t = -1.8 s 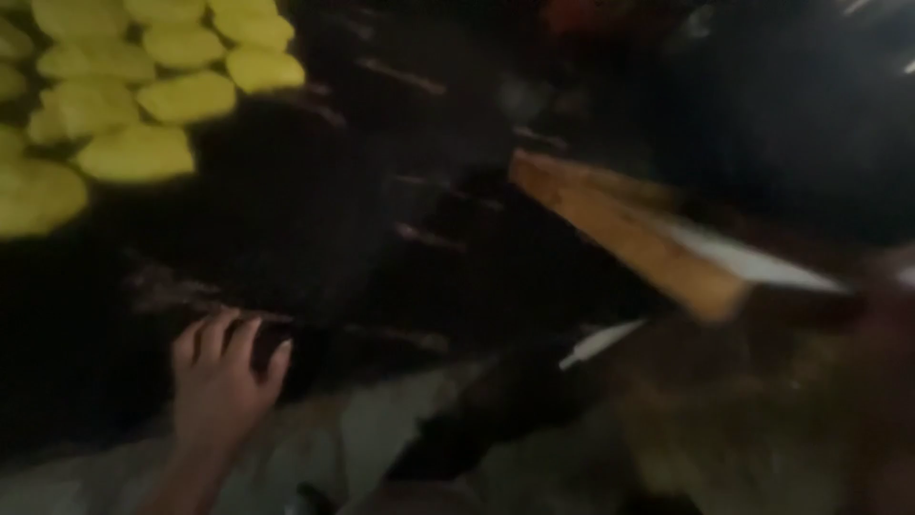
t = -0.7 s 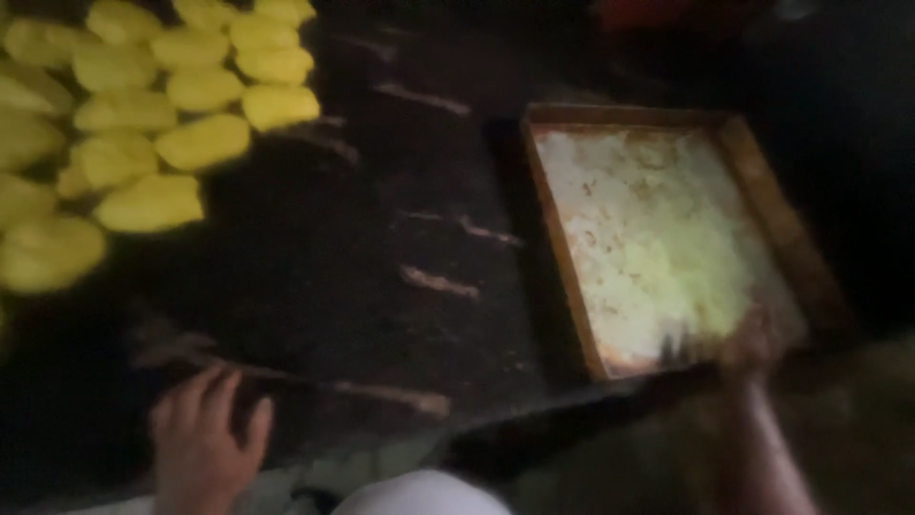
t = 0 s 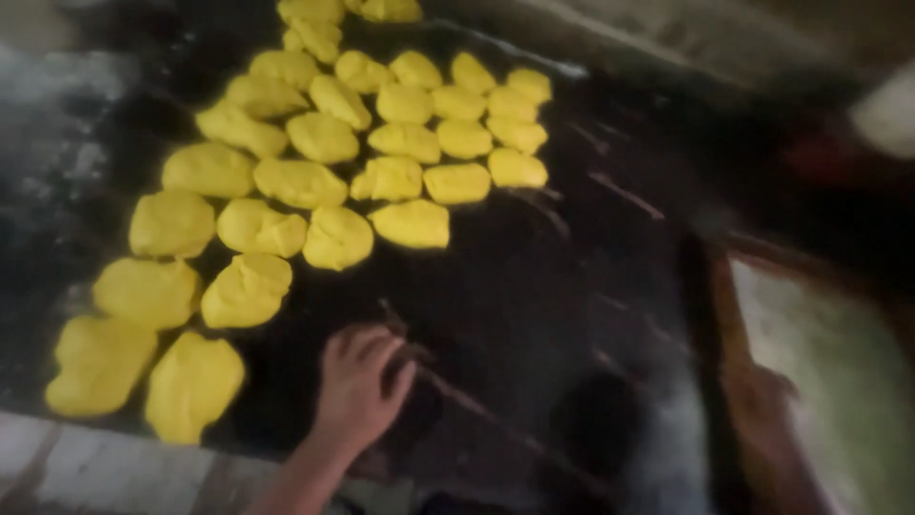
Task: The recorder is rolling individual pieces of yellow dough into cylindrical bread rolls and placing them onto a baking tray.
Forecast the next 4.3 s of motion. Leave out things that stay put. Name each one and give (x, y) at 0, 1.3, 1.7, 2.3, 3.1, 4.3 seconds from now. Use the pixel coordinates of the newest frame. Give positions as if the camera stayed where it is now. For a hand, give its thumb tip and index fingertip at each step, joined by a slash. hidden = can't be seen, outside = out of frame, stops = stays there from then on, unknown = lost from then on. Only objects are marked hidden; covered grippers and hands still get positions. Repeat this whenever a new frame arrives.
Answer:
yellow dough piece: (416, 69) (524, 19) (548, 155) (591, 396) (568, 409) (563, 341)
left hand: (412, 369)/(400, 342) (395, 329)/(363, 295) (431, 335)/(397, 306) (440, 337)/(422, 305) (590, 357)/(568, 317) (576, 326)/(569, 291)
right hand: (735, 381)/(743, 368) (459, 141)/(457, 130) unknown

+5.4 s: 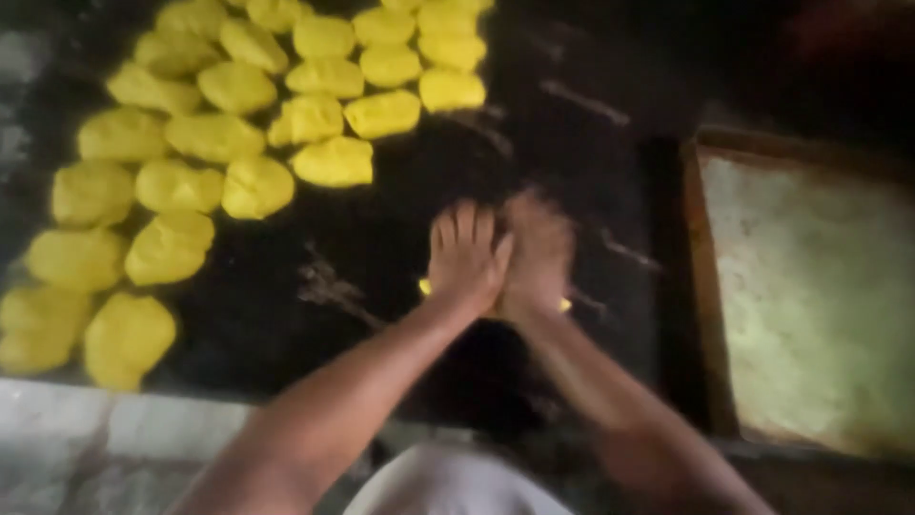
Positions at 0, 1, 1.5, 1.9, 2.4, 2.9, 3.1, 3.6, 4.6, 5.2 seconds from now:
yellow dough piece: (496, 296) (496, 285) (500, 296) (492, 271) (506, 307) (497, 306) (500, 284) (505, 299) (491, 301) (494, 252)
left hand: (509, 240)/(491, 229) (448, 286)/(431, 271) (416, 274)/(416, 264) (480, 284)/(476, 269) (488, 265)/(486, 225) (499, 379)/(495, 319) (500, 370)/(500, 300) (516, 286)/(505, 260) (489, 386)/(476, 322) (509, 233)/(481, 219)
right hand: (518, 247)/(526, 205) (556, 288)/(570, 291) (582, 288)/(591, 274) (512, 274)/(509, 264) (505, 255)/(502, 242) (501, 377)/(505, 320) (502, 366)/(510, 304) (517, 305)/(517, 293) (510, 373)/(516, 322) (507, 238)/(502, 218)

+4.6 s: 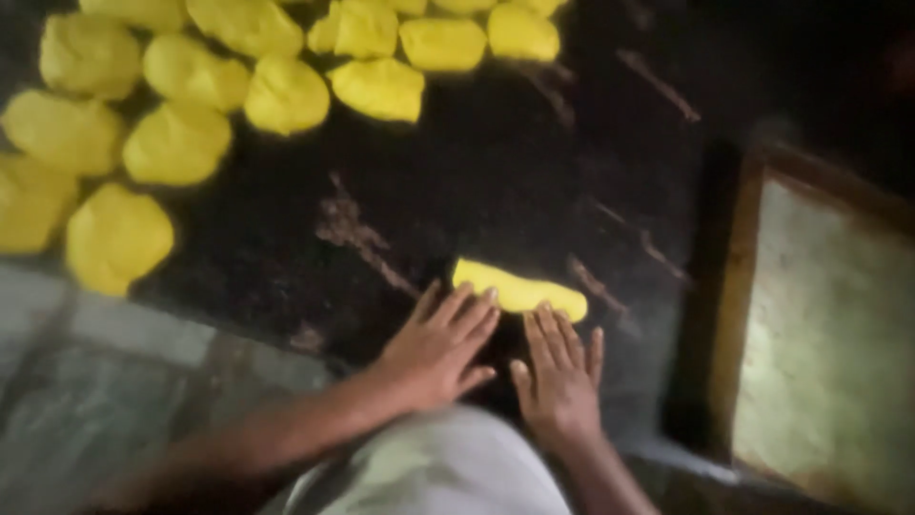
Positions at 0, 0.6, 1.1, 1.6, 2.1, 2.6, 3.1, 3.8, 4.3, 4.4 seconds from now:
yellow dough piece: (519, 292) (544, 243) (541, 207) (548, 239) (717, 346) (833, 463) (831, 464) (815, 467) (808, 451) (802, 445)
left hand: (500, 378)/(500, 310) (555, 226)/(526, 202) (562, 195)/(541, 163) (475, 212)/(506, 180) (598, 309)/(626, 290) (720, 412)/(752, 412) (736, 424)/(746, 419) (643, 359)/(670, 336) (349, 255)/(350, 241) (321, 237)/(322, 223)
right hand: (519, 367)/(538, 318) (547, 229)/(547, 205) (550, 197)/(566, 159) (573, 259)/(586, 203) (706, 346)/(707, 318) (820, 482)/(835, 448) (812, 450)/(812, 430) (825, 492)/(832, 456) (747, 451)/(761, 421) (733, 435)/(747, 405)

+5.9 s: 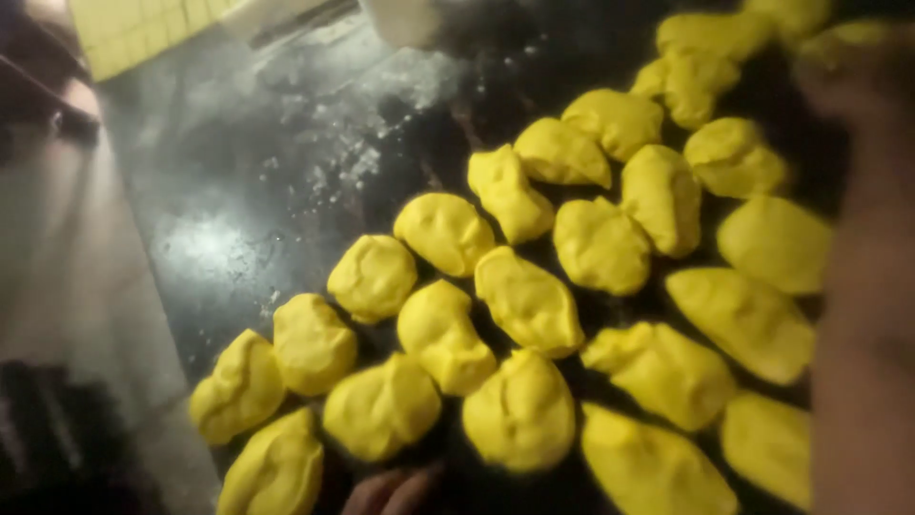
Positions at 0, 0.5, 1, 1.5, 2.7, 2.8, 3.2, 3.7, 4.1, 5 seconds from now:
yellow dough piece: hidden (891, 189) outside outside outside outside outside outside outside outside

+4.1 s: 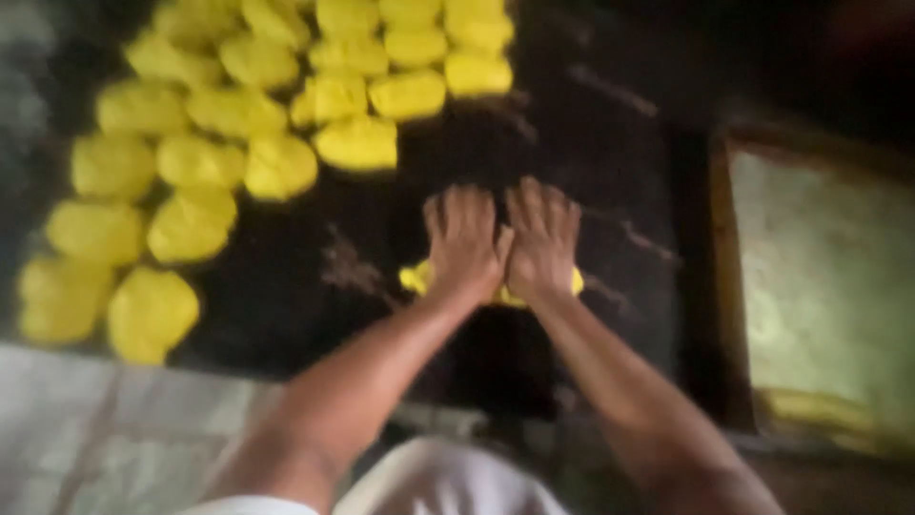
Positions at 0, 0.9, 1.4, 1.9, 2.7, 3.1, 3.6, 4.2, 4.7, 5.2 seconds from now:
yellow dough piece: (492, 283) (503, 288) (481, 279) (503, 229) (506, 301) (491, 283) (495, 294) (498, 258) (501, 268) (498, 244)
left hand: (520, 227)/(495, 192) (513, 167)/(495, 124) (431, 240)/(419, 247) (418, 233)/(406, 218) (504, 248)/(502, 234) (482, 237)/(476, 204) (494, 369)/(487, 300) (490, 308)/(486, 275) (516, 224)/(495, 201) (491, 245)/(485, 226)
right hand: (514, 227)/(515, 198) (486, 217)/(501, 160) (551, 247)/(554, 246) (600, 246)/(609, 235) (506, 255)/(504, 237) (501, 230)/(503, 215) (496, 360)/(498, 300) (493, 316)/(499, 267) (503, 224)/(511, 222) (511, 233)/(518, 222)

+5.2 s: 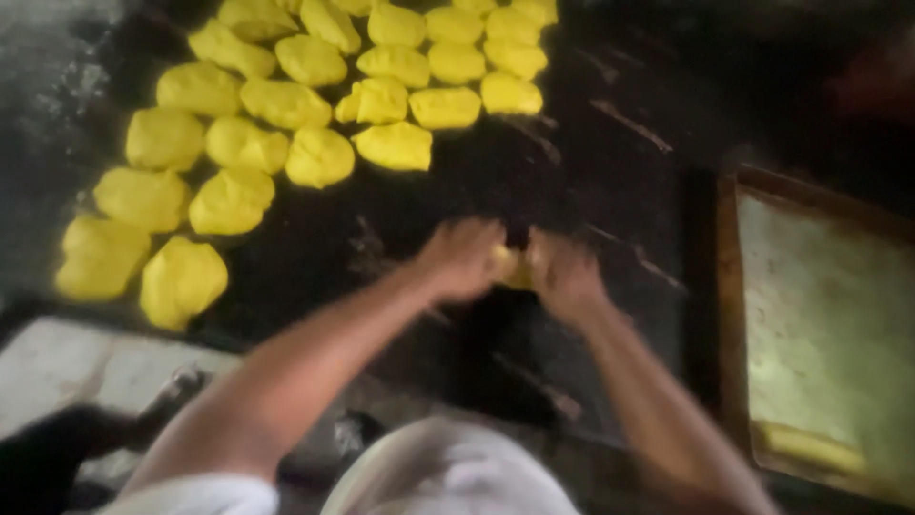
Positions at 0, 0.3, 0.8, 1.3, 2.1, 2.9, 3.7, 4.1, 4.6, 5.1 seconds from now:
yellow dough piece: (513, 266) (513, 300) (515, 260) (507, 234) (513, 234) (508, 290) (524, 306) (510, 306) (547, 328) outside
left hand: (508, 266)/(503, 248) (496, 356)/(491, 307) (534, 222)/(512, 219) (524, 230)/(512, 207) (465, 240)/(466, 217) (524, 276)/(508, 258) (465, 231)/(484, 183) (430, 285)/(452, 261) (501, 332)/(510, 308) (822, 435)/(833, 418)
right hand: (527, 257)/(533, 247) (523, 354)/(533, 308) (531, 230)/(533, 215) (524, 250)/(519, 230) (547, 260)/(546, 226) (511, 300)/(515, 278) (648, 249)/(599, 222) (600, 312)/(600, 299) (590, 337)/(606, 324) outside

